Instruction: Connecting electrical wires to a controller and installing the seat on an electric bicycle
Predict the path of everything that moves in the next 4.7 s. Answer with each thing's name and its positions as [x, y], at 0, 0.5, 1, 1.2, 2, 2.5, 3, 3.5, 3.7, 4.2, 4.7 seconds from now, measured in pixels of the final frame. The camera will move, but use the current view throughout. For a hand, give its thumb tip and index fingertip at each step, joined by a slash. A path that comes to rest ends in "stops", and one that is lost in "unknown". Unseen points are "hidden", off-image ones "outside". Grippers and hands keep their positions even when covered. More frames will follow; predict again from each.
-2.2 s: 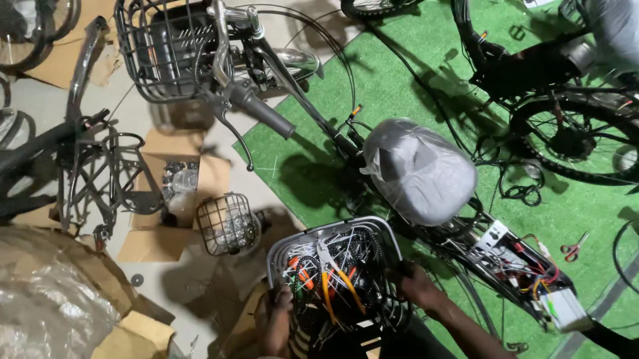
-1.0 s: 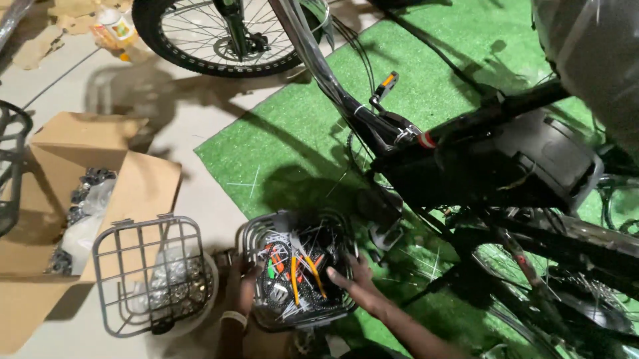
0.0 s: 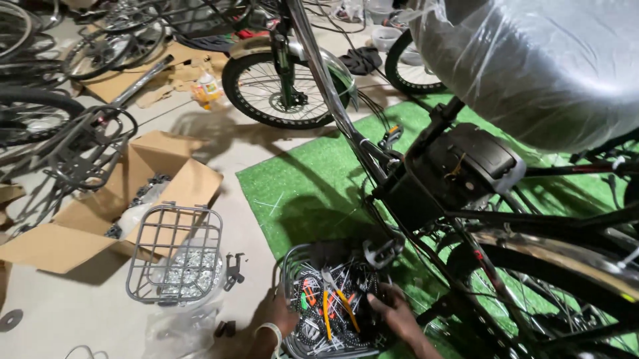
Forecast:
black wire basket of tools and parts: [332, 299] [330, 302] [315, 318] [303, 323] outside hidden hidden hidden hidden hidden hidden
left hand: [298, 317]/[283, 284] [293, 323]/[283, 287] [295, 331]/[273, 308] [282, 332]/[263, 318] outside outside outside outside outside outside outside
right hand: [370, 295]/[378, 287] [360, 293]/[379, 285] [363, 288]/[370, 286] [359, 280]/[363, 276] outside outside outside unknown

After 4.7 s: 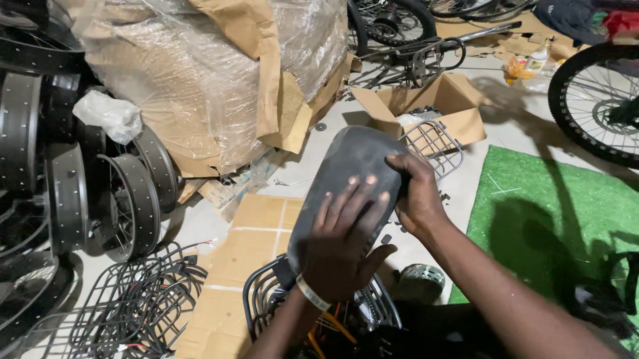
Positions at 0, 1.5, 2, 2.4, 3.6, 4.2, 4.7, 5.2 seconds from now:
black wire basket of tools and parts: [319, 317] [510, 195] [555, 201] outside stops
dark gray padded rear seat: [346, 199] [457, 180] [512, 207] [599, 198] outside outside outside outside
left hand: [395, 245]/[386, 198] [421, 184]/[422, 180] [490, 197]/[470, 198] [574, 140]/[570, 134] outside outside outside outside
right hand: [392, 160]/[395, 156] [509, 170]/[539, 187] [573, 210]/[574, 215] outside unknown

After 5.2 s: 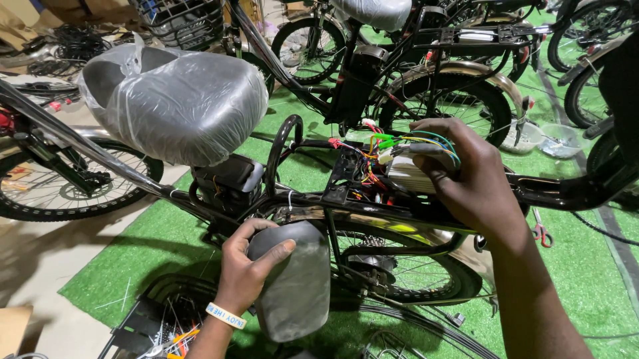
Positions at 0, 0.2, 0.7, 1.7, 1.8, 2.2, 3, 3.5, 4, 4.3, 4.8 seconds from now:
dark gray padded rear seat: [291, 281] [290, 281] [288, 281] [277, 296] [275, 296] [279, 290] [298, 289] stops
silver controller box with colored wires: [417, 170] [418, 169] [429, 166] [429, 166] [429, 166] [419, 164] [417, 165] [420, 165] [424, 163] [417, 142] [401, 154]
left hand: [291, 244]/[280, 235] [291, 244]/[279, 234] [290, 243]/[278, 234] [278, 274]/[268, 250] [275, 282]/[272, 259] [272, 286]/[282, 283] [318, 238]/[309, 236] [377, 134]/[372, 122] [406, 199]/[379, 109] [400, 174]/[369, 99] [367, 136]/[350, 106]
right hand: [432, 166]/[417, 128] [416, 159]/[417, 128] [360, 201]/[364, 169] [486, 170]/[482, 175] [457, 157]/[466, 135] [432, 178]/[419, 147] [414, 187]/[428, 132] [523, 140]/[512, 106] [466, 168]/[465, 150] [459, 158]/[458, 137] [437, 181]/[428, 178]

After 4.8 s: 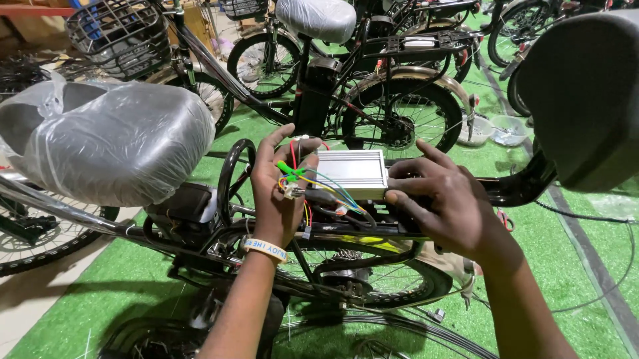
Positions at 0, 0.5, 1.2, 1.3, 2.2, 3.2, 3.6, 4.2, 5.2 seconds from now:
silver controller box with colored wires: [349, 174] [351, 168] [331, 143] [345, 171] [345, 196] [371, 164] [373, 168] [391, 158] [362, 180]
left hand: [314, 158]/[294, 129] [347, 198]/[332, 146] [324, 184]/[310, 143] [337, 223]/[329, 157] [316, 215]/[319, 156] [299, 209]/[309, 195] [334, 188]/[319, 194] [335, 178]/[325, 185] [309, 182]/[308, 167]
right hand: [386, 197]/[380, 193] [414, 189]/[407, 159] [389, 162]/[401, 148] [411, 154]/[406, 128] [388, 135]/[398, 154] [368, 168]/[363, 136] [377, 171]/[378, 153] [409, 133]/[398, 143] [361, 172]/[350, 160]

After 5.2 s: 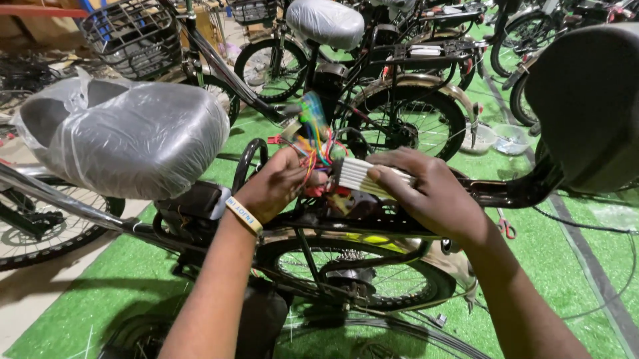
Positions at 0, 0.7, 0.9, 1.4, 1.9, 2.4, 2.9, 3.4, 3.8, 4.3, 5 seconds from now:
silver controller box with colored wires: [374, 179] [367, 174] [370, 175] [375, 179] [378, 186] [372, 187] [367, 193] [385, 166] [401, 158] [372, 178] [357, 183]
left hand: [321, 182]/[320, 167] [321, 204]/[314, 142] [326, 214]/[303, 189] [334, 195]/[324, 186] [335, 200]/[321, 188] [334, 207]/[316, 176] [312, 202]/[321, 183] [338, 195]/[313, 152] [340, 167]/[349, 157] [313, 157]/[307, 156] [292, 146]/[300, 170]
right hand: [375, 171]/[364, 160] [361, 191]/[352, 158] [372, 173]/[358, 154] [377, 180]/[363, 153] [373, 197]/[351, 167] [373, 211]/[354, 188] [381, 211]/[363, 196] [379, 183]/[392, 151] [404, 172]/[408, 145] [376, 205]/[359, 185] [351, 201]/[347, 165]

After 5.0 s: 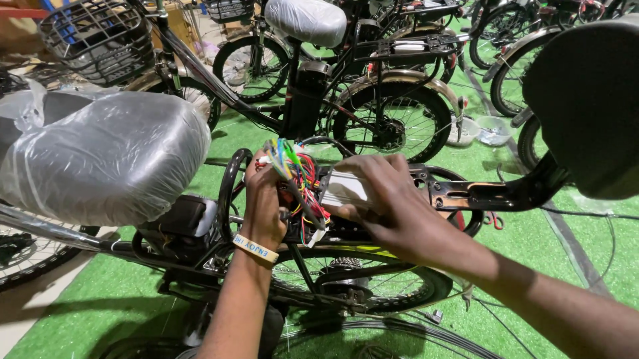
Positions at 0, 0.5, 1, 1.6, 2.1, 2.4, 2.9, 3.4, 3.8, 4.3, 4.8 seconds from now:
silver controller box with colored wires: [349, 191] [351, 172] [357, 194] [358, 196] [359, 191] [363, 172] [367, 168] [380, 183] [369, 170] [377, 174] [376, 162]
left hand: [278, 155]/[288, 180] [286, 169]/[274, 153] [305, 171]/[304, 155] [312, 171]/[315, 175] [328, 166]/[329, 170] [332, 153]/[322, 161] [350, 174]/[338, 168] [357, 191]/[350, 196] [338, 150]/[328, 126] [363, 143]/[365, 140] [351, 128]/[353, 126]
right hand: [345, 213]/[338, 174] [346, 205]/[339, 153] [369, 224]/[349, 182] [378, 220]/[352, 204] [368, 201]/[358, 182] [361, 205]/[367, 183] [363, 176]/[370, 156] [408, 154]/[404, 151] [400, 182]/[400, 155] [405, 203]/[394, 164] [405, 201]/[406, 192]

